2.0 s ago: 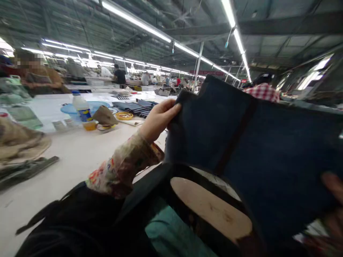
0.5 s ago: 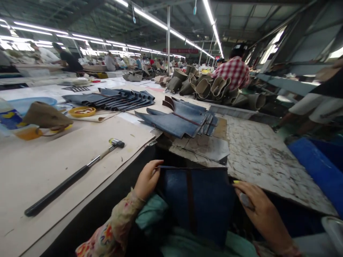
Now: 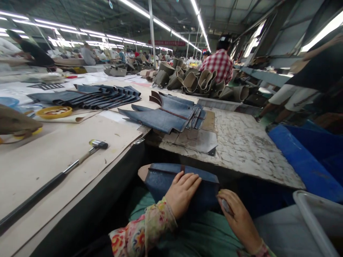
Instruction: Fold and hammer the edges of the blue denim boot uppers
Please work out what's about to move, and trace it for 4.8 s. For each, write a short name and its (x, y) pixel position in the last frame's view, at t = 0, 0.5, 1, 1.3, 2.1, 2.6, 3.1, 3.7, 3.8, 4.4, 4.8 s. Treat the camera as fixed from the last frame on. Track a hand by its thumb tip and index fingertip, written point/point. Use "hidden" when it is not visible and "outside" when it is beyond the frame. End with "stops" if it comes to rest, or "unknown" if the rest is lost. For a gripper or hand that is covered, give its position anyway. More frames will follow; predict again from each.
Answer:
small gray and yellow hand tool: (226, 206) (228, 211) (241, 215) (237, 193) (205, 184) (187, 178) (187, 181) (185, 180) (184, 179) (182, 176) (172, 177)
left hand: (194, 190)/(203, 179) (194, 192)/(200, 182) (214, 197)/(216, 187) (221, 198)/(218, 189) (198, 189)/(202, 182) (177, 187)/(183, 178) (173, 194)/(180, 183) (177, 188)/(182, 182) (177, 187)/(182, 182) (171, 187)/(176, 179) (164, 185)/(169, 176)
right hand: (221, 204)/(217, 197) (222, 210)/(217, 200) (231, 210)/(226, 198) (235, 197)/(233, 181) (207, 190)/(202, 183) (189, 185)/(185, 180) (190, 186)/(186, 181) (187, 185)/(183, 182) (187, 183)/(182, 180) (185, 181)/(180, 175) (174, 182)/(169, 177)

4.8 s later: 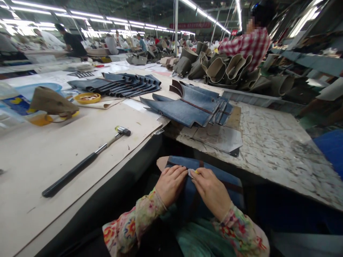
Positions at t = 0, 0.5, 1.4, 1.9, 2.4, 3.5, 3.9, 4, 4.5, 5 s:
black-handled mallet: (95, 155) (95, 155) (95, 155) (104, 167) (156, 189) (166, 195) (161, 193) (165, 195) (147, 179) (88, 160)
small gray and yellow hand tool: (192, 173) (175, 166) (208, 182) (218, 191) (222, 194) (223, 194) (222, 193) (223, 195) (222, 193) (212, 191)
left hand: (183, 180)/(189, 172) (167, 173)/(172, 165) (119, 159)/(119, 152) (113, 166)/(111, 171) (162, 194)/(161, 200) (170, 199)/(167, 206) (167, 196)/(163, 205) (167, 195)/(161, 205) (150, 181)/(150, 186) (97, 159)/(93, 154)
right hand: (194, 180)/(189, 173) (176, 171)/(172, 166) (211, 192)/(206, 181) (220, 202)/(215, 187) (225, 207)/(221, 191) (226, 209)/(222, 192) (226, 209)/(221, 192) (225, 209)/(221, 192) (224, 209)/(222, 191) (219, 200)/(213, 189)

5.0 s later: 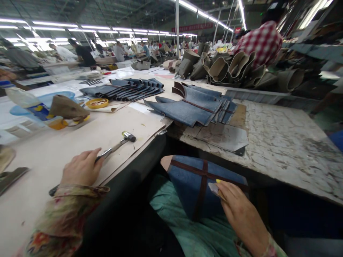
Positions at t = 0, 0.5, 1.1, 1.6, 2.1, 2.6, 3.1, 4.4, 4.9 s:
blue denim boot upper: (204, 186) (204, 181) (204, 180) (205, 182) (206, 182) (204, 184) (192, 179) (197, 123) hidden
small gray and yellow hand tool: (214, 188) (202, 183) (200, 183) (239, 199) (260, 201) (260, 205) (213, 189) (309, 86) (291, 149)
left hand: (105, 158)/(102, 153) (199, 181)/(203, 173) (202, 183)/(206, 171) (205, 186)/(209, 175) (206, 188)/(208, 175) (166, 170)/(167, 161) (161, 164)/(162, 162) (149, 109)/(154, 108) (179, 125)/(186, 113)
right hand: (221, 197)/(215, 185) (212, 189)/(204, 180) (211, 189)/(204, 179) (242, 204)/(236, 191) (253, 203)/(250, 191) (247, 205)/(245, 197) (202, 187)/(201, 190) (267, 82)/(261, 89) unknown

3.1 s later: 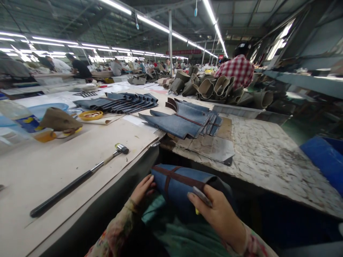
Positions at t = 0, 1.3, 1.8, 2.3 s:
blue denim boot upper: (183, 189) (186, 136) hidden hidden
blue denim boot upper: (180, 122) hidden (178, 121) (186, 120)
small gray and yellow hand tool: (201, 196) (258, 112) (260, 157) (261, 185)
left hand: (154, 176)/(155, 174) (144, 123)/(149, 122) (172, 138)/(178, 127) (177, 114)/(175, 117)
right hand: (191, 194)/(191, 199) (233, 107)/(231, 112) unknown

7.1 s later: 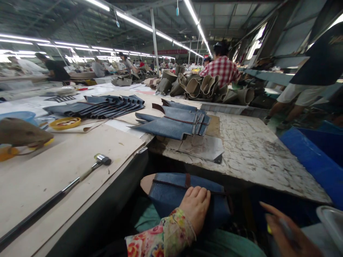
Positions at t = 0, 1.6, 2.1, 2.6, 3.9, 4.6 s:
blue denim boot upper: (188, 198) (186, 195) (179, 193) (185, 198) (186, 199) (184, 203)
small gray and yellow hand tool: hidden (210, 197) hidden hidden (190, 189) (181, 186)
left hand: (208, 203)/(212, 193) (202, 203)/(206, 193) (190, 198)/(190, 193) (183, 200)/(184, 193) (183, 197)/(189, 192) (173, 196)/(179, 188)

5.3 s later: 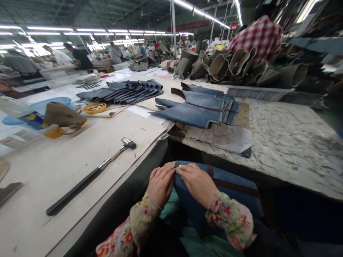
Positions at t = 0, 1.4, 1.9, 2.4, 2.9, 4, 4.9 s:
blue denim boot upper: (209, 194) (214, 198) (215, 198) (216, 199) (216, 200) (212, 198) (212, 193)
black-handled mallet: (99, 169) hidden (179, 200) (173, 201) (174, 210) (95, 168) (95, 168)
small gray and yellow hand tool: (180, 169) (233, 196) (236, 198) (238, 200) (238, 201) (253, 201) (264, 204)
right hand: (183, 176)/(176, 172) (240, 210)/(231, 195) unknown

